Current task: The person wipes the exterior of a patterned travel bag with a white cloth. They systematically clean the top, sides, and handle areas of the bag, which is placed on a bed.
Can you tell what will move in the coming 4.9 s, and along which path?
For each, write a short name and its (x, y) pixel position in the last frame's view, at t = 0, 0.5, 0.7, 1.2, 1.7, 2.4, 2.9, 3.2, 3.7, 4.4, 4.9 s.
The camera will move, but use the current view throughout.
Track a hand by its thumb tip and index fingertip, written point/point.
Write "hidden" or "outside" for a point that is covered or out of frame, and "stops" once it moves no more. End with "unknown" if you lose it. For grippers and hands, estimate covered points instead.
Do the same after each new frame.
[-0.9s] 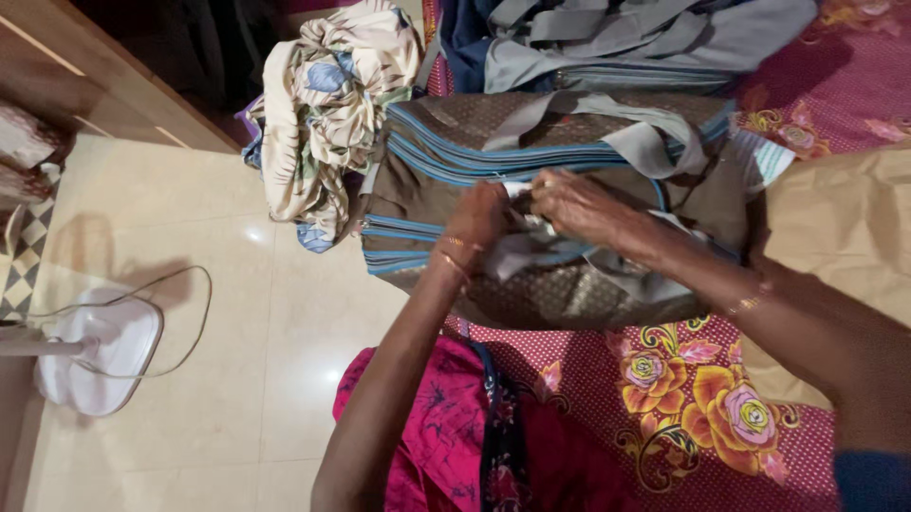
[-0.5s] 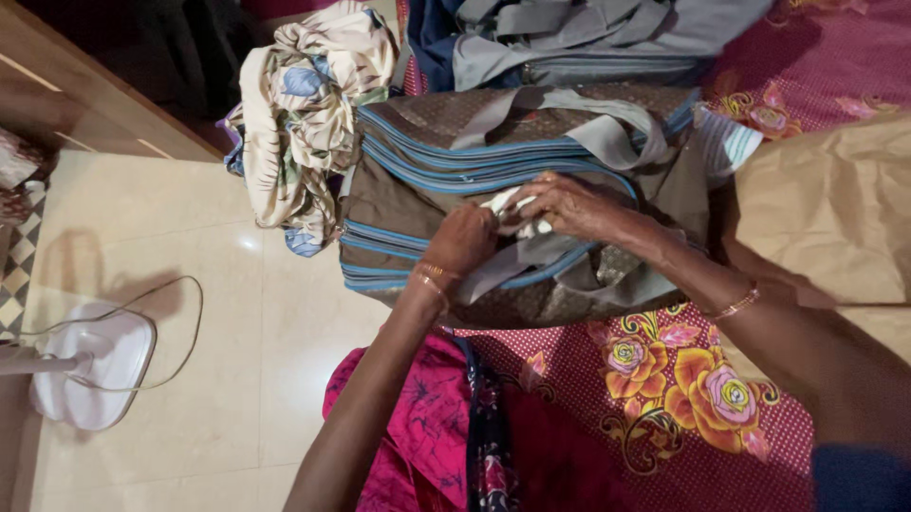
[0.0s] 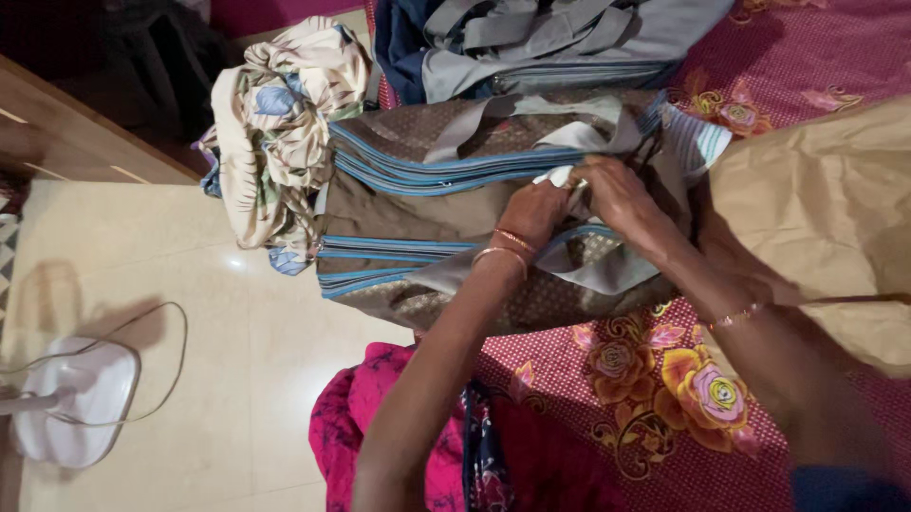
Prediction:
white cloth: (567, 185) (594, 146) (590, 231) (498, 202) (442, 239) (557, 257) (647, 226) (643, 285) (472, 306) (424, 273) (413, 179)
left hand: (568, 201)/(564, 201) (568, 184)/(568, 174) (543, 312)/(558, 281) (485, 244)/(480, 202) (455, 293)/(432, 258) (546, 293)/(558, 258) (618, 258)/(649, 229) (623, 312)/(652, 281) (462, 332)/(475, 304) (431, 302)/(411, 276) (418, 263)/(405, 209)
right hand: (593, 189)/(577, 171) (626, 177)/(610, 168) (639, 276)/(619, 264) (500, 232)/(495, 201) (457, 276)/(445, 254) (555, 288)/(573, 271) (656, 246)/(658, 239) (629, 292)/(643, 283) (498, 326)/(488, 308) (446, 286)/(420, 279) (472, 207)/(431, 193)

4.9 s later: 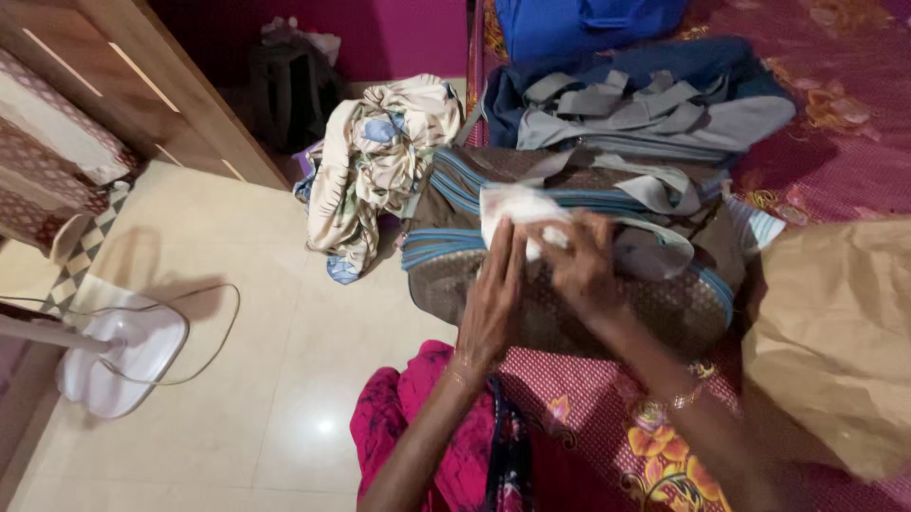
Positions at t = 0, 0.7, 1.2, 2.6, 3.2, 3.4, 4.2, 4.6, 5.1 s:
white cloth: (520, 216) (540, 184) (562, 220) (629, 185) (660, 233) (647, 217) (633, 218) (627, 218) (665, 220)
brown patterned travel bag with blue zippers: (572, 245) (572, 245) (555, 258) (552, 259) (561, 283) (564, 283) (561, 276) (548, 292) (560, 279)
left hand: (505, 286)/(513, 236) (529, 196)/(523, 185) (551, 234)/(544, 226) (601, 250)/(587, 203) (599, 282)/(591, 269) (608, 274)/(602, 262) (574, 187)/(555, 163) (635, 226)/(614, 209) (660, 266)/(667, 231)
right hand: (558, 250)/(531, 230) (550, 187)/(533, 175) (587, 220)/(562, 214) (665, 188)/(649, 171) (688, 243)/(690, 233) (660, 224)/(662, 206) (569, 198)/(555, 176) (631, 220)/(626, 213) (685, 270)/(682, 237)

